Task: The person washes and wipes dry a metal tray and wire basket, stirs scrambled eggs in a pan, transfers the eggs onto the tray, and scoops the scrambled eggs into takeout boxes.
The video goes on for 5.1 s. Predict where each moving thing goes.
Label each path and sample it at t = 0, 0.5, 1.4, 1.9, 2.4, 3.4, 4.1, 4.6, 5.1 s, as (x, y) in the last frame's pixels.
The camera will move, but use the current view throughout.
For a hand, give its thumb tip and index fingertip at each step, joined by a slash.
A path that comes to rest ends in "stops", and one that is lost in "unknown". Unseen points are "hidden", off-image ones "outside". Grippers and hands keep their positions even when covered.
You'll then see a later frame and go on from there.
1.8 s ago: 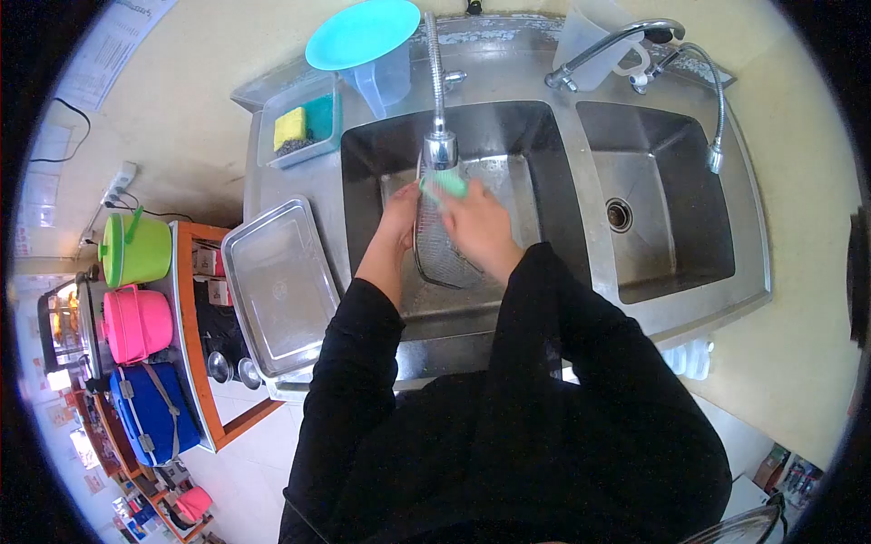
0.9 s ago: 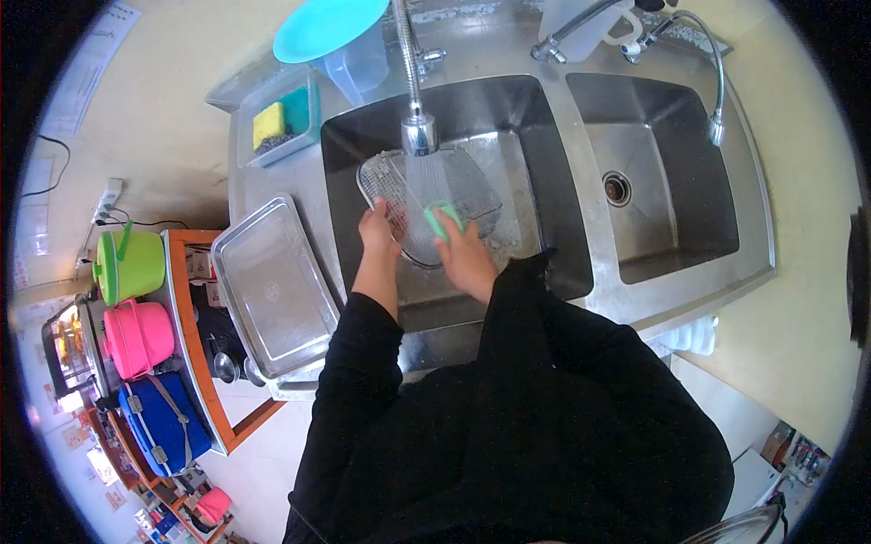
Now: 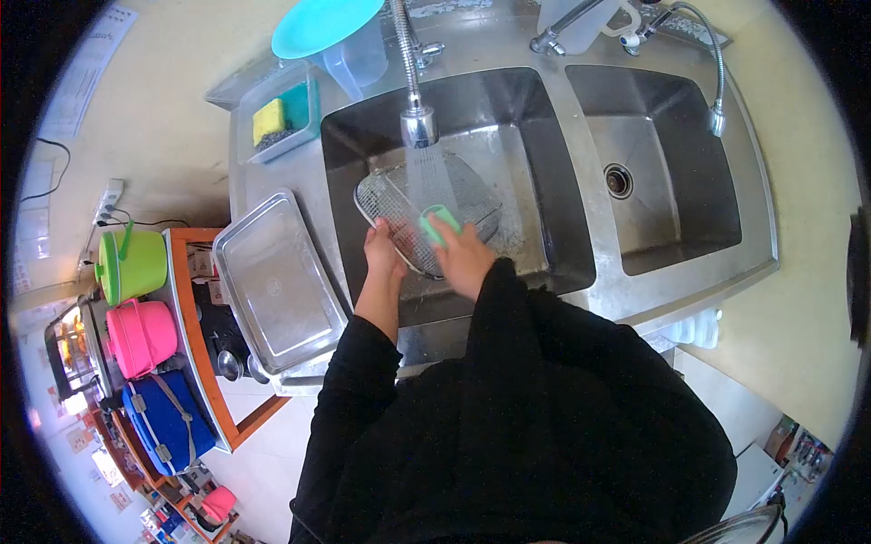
metal wire mesh basket: (426, 211) (452, 206) (464, 231) (468, 229) (475, 212) (479, 218) (467, 213) (454, 204) (456, 212)
green scrub brush with white bristles: (438, 224) (459, 225) (446, 191) (432, 214) (445, 258) (440, 241) (446, 241) (434, 232) (458, 246)
left hand: (376, 220)/(386, 219) (391, 227)/(399, 220) (413, 205)/(423, 206) (415, 207)/(426, 211) (418, 195)/(431, 198) (424, 205)/(431, 217) (421, 214)/(437, 223) (403, 219)/(421, 228) (439, 240)/(443, 234)
right hand: (440, 246)/(439, 219) (461, 241)/(449, 217) (448, 213)/(444, 188) (440, 235)/(436, 206) (456, 284)/(437, 254) (444, 268)/(435, 237) (455, 252)/(448, 224) (435, 258)/(431, 228) (463, 263)/(456, 235)

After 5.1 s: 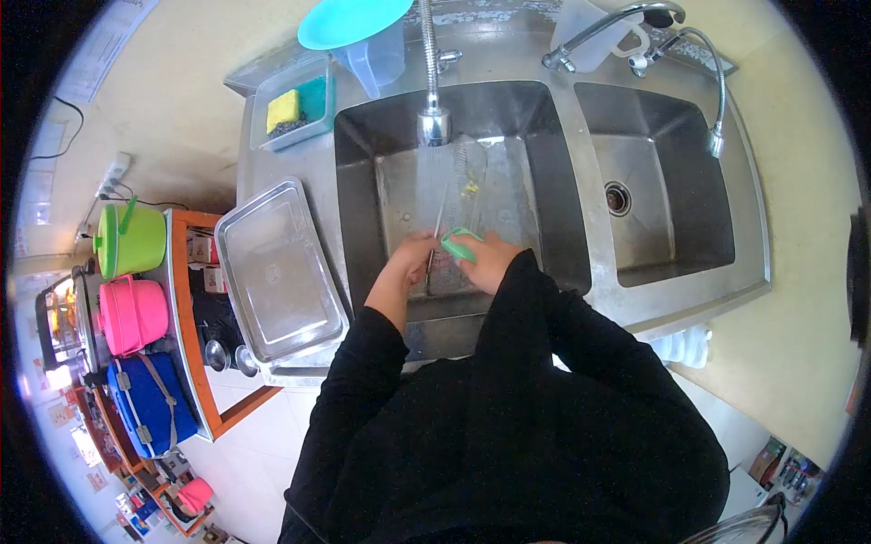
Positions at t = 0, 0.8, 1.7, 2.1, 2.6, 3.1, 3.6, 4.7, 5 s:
metal wire mesh basket: (460, 215) (446, 230) (450, 230) (417, 215) (432, 233) (432, 242) (443, 233) (471, 230) (453, 229)
green scrub brush with white bristles: (461, 245) (471, 174) (450, 192) (451, 228) (457, 222) (479, 222) (479, 225) (478, 190) (459, 202)
left hand: (441, 240)/(445, 236) (436, 236)/(440, 225) (427, 227)/(435, 220) (408, 214)/(417, 209) (427, 208)/(435, 210) (443, 217)/(452, 220) (448, 242)/(446, 216) (457, 239)/(455, 215) (435, 235)/(430, 211)
right hand: (465, 262)/(459, 234) (467, 203)/(466, 172) (453, 225)/(441, 194) (456, 256)/(445, 222) (459, 252)/(451, 217) (479, 238)/(485, 213) (480, 243)/(482, 217) (474, 212)/(478, 179) (460, 224)/(460, 191)

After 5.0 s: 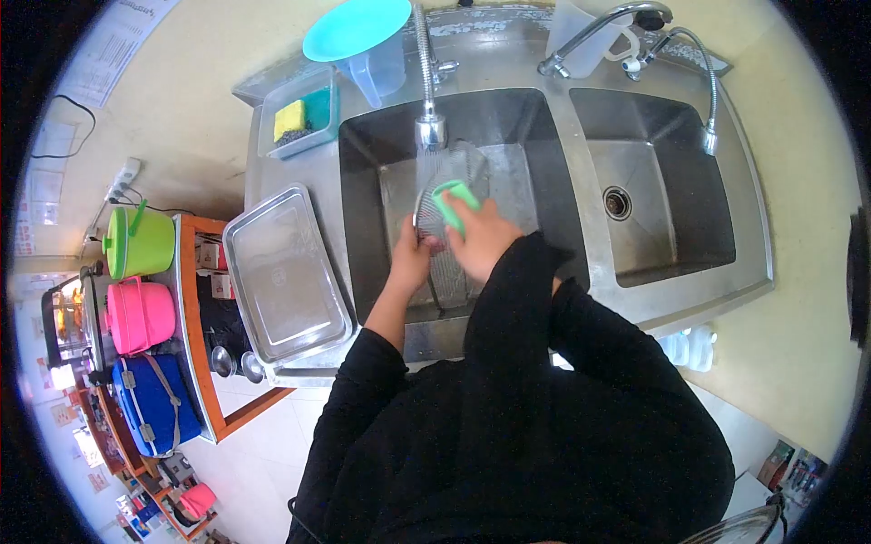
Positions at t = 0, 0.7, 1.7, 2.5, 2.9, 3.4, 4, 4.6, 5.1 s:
metal wire mesh basket: (452, 231) (438, 230) (449, 232) (461, 217) (458, 220) (460, 215) (459, 214) (445, 232) (453, 236)
green scrub brush with white bristles: (456, 204) (442, 187) (452, 207) (465, 220) (468, 223) (468, 222) (465, 228) (485, 223) (475, 172)
left hand: (434, 237)/(429, 214) (416, 231)/(411, 215) (426, 221)/(438, 217) (436, 224)/(443, 215) (434, 226)/(441, 217) (435, 228)/(441, 222) (430, 231)/(434, 219) (423, 236)/(432, 225) (431, 240)/(434, 217)
right hand: (456, 224)/(457, 193) (442, 215)/(436, 182) (455, 224)/(451, 200) (466, 245)/(462, 212) (473, 243)/(466, 216) (469, 244)/(465, 212) (472, 254)/(462, 223) (485, 244)/(484, 210) (473, 201)/(466, 170)

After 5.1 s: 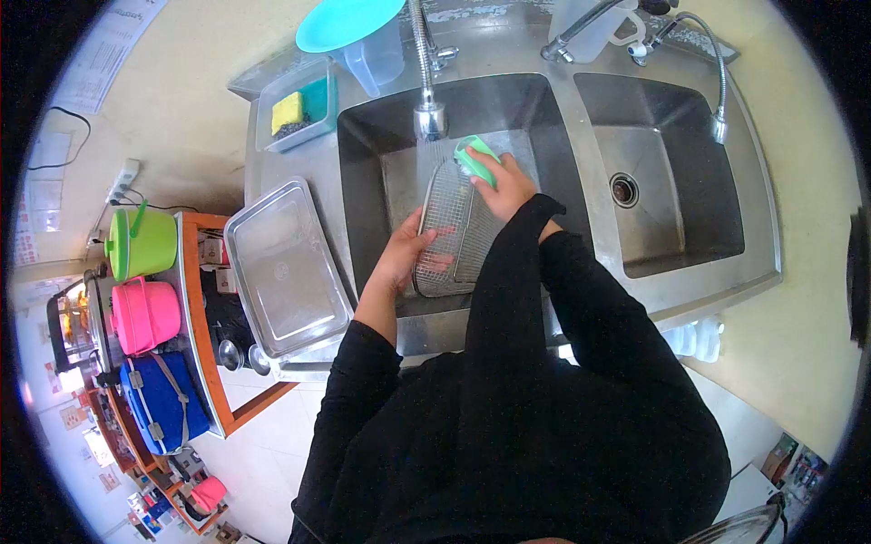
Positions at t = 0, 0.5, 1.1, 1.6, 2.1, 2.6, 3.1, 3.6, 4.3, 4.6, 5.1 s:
metal wire mesh basket: (456, 227) (455, 229) (465, 240) (457, 235) (447, 205) (456, 211) (447, 214) (456, 216) (449, 211) (456, 199) (463, 195)
green scrub brush with white bristles: (478, 160) (464, 194) (446, 236) (480, 194) (455, 208) (445, 226) (468, 191) (505, 174) (442, 224) (446, 170) (432, 190)
left hand: (433, 232)/(436, 208) (432, 225)/(433, 206) (426, 211)/(437, 214) (422, 202)/(431, 201) (424, 228)/(428, 220) (408, 224)/(416, 220) (396, 211)/(402, 217) (402, 218)/(411, 227) (388, 213)/(399, 216) (411, 182)/(423, 179) (428, 178)/(424, 179)
right hand: (476, 191)/(469, 159) (466, 219)/(457, 190) (460, 250)/(447, 217) (473, 200)/(475, 177) (461, 230)/(455, 203) (453, 252)/(439, 221) (473, 210)/(470, 183) (496, 179)/(513, 170) (438, 224)/(450, 209) (447, 163)/(438, 162) (492, 240)/(476, 228)

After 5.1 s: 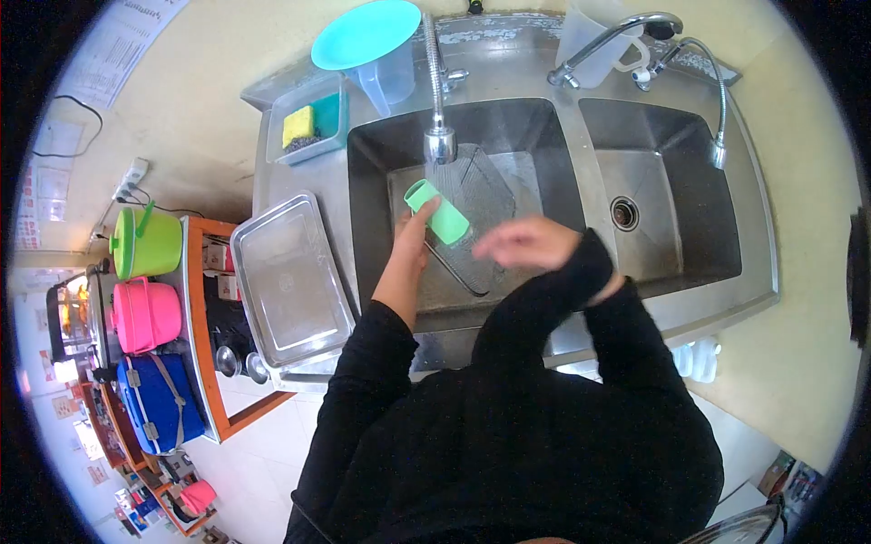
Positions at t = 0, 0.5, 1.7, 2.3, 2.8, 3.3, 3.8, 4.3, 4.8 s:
metal wire mesh basket: (467, 218) (461, 223) (443, 241) (445, 242) (438, 241) (456, 239) (436, 234) stops
green scrub brush with white bristles: (437, 212) (439, 226) (466, 202) (465, 188) (495, 210) (467, 224) (508, 245) (495, 217) (480, 242)
left hand: (434, 200)/(429, 200) (437, 215)/(428, 212) (385, 247)/(394, 244) (380, 244)/(391, 246) (372, 244)/(385, 246) (399, 207)/(407, 207) (369, 221)/(376, 223) (365, 234)/(374, 237) (367, 236)/(379, 238)
right hand: (494, 265)/(480, 252) (803, 419)/(797, 455) (462, 221)/(463, 196) (456, 204)/(457, 184) (486, 224)/(494, 205) (468, 222)/(465, 212) (500, 257)/(500, 236) (495, 232)/(496, 213) (476, 258)/(487, 238)

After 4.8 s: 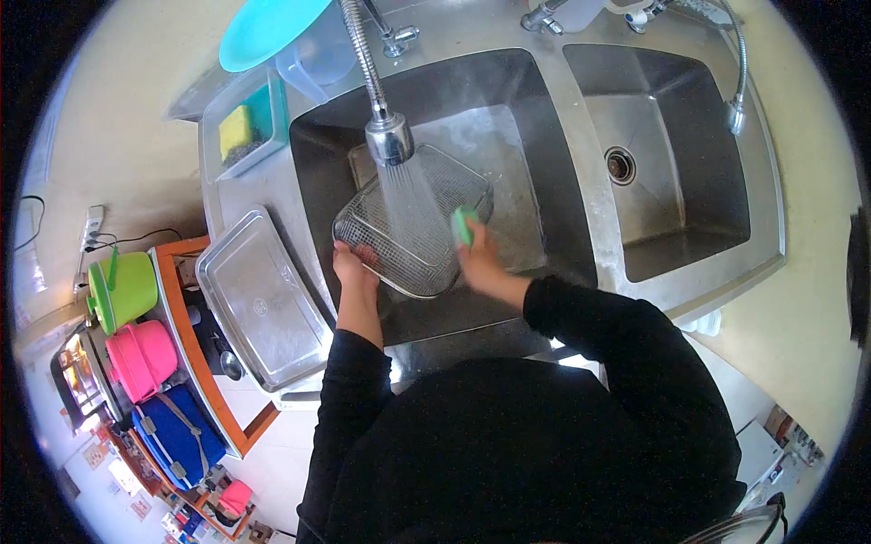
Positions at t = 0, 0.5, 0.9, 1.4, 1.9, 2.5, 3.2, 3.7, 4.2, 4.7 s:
metal wire mesh basket: (412, 222) (411, 210) (411, 194) (425, 204) (412, 181) (423, 185) (366, 200) (356, 224) (399, 202) (419, 217)
green scrub brush with white bristles: (463, 227) (464, 239) (431, 209) (390, 183) (455, 211) (506, 172) (422, 192) (258, 134) (238, 118) (238, 118)
left hand: (335, 241)/(349, 240) (332, 246)/(353, 240) (361, 217)/(366, 214) (384, 219)/(399, 206) (364, 201)/(372, 197) (350, 212)/(362, 208) (368, 209)/(371, 208) (378, 237)/(375, 227) (393, 203)/(399, 197) (313, 285)/(333, 266)
right hand: (460, 246)/(471, 220) (457, 246)/(475, 224) (442, 196)/(416, 202) (403, 164)/(371, 175) (455, 227)/(467, 194) (497, 191)/(506, 166) (415, 190)/(421, 175) (281, 134)/(275, 143) (404, 167)/(385, 167) (564, 189)/(540, 189)

